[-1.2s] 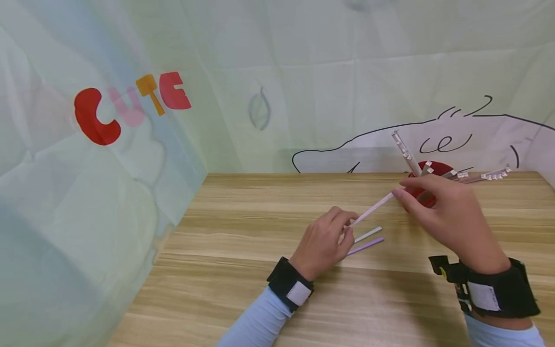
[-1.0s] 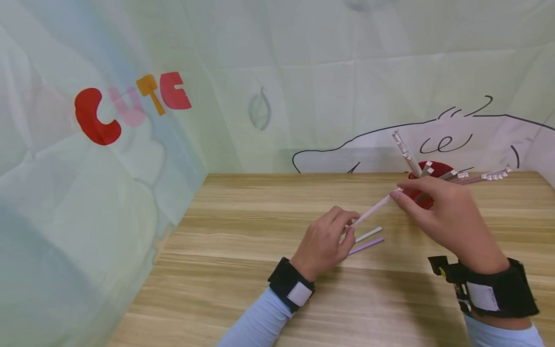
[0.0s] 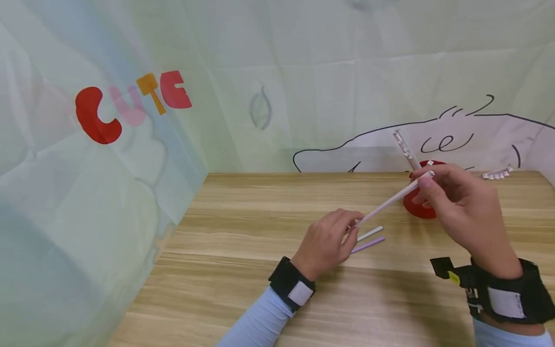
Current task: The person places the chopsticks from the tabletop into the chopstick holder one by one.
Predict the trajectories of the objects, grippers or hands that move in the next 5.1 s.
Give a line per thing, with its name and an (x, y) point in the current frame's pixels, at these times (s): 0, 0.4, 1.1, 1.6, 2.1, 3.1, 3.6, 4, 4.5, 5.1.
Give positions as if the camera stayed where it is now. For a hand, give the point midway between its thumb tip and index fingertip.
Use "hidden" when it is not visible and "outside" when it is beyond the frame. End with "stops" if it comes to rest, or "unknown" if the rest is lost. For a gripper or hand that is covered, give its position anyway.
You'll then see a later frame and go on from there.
pale pink chopstick: (391, 200) (426, 193) (480, 175) (474, 174) hidden hidden hidden hidden hidden hidden
purple chopstick: (364, 247) (364, 247) (364, 247) (364, 247) (364, 247) (364, 247) (364, 250) (370, 245) (374, 232) (382, 219)
left hand: (348, 223) (349, 229) (347, 237) (345, 238) (345, 240) (329, 254) (328, 255) (334, 252) (341, 244) (345, 235)
right hand: (403, 179) (455, 158) (495, 150) (486, 150) (446, 160) (431, 165) (425, 167) (420, 168) (412, 174) (392, 189)

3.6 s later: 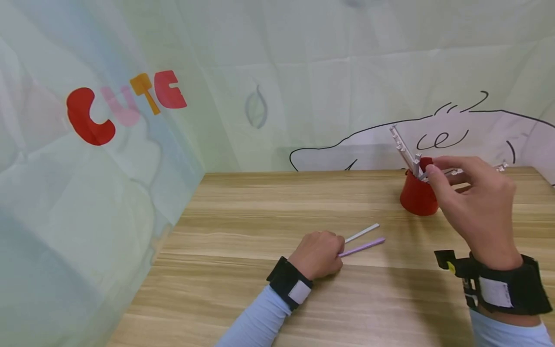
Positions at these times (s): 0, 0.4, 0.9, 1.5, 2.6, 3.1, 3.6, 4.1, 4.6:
purple chopstick: (360, 249) (365, 243) (369, 231) (376, 217) (402, 196) (436, 171) (443, 171) hidden hidden
left hand: (325, 254) (331, 251) (338, 242) (342, 234) (346, 230) (345, 235) (346, 235) (346, 235) (339, 237)
right hand: (419, 164) (415, 166) (407, 171) (387, 187) (413, 168) (438, 153) (441, 147) (437, 150) (426, 160)

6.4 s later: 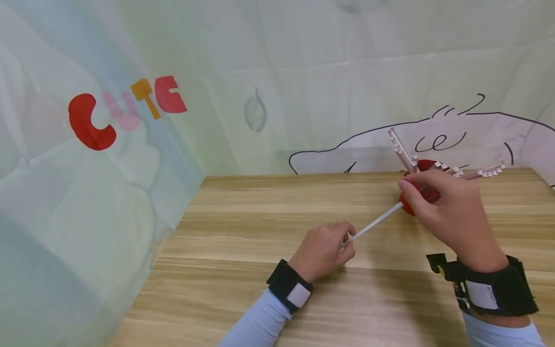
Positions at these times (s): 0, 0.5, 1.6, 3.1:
pale green chopstick: (372, 225) (375, 214) (423, 186) hidden
right hand: (390, 184) (381, 196) (442, 158) (423, 169)

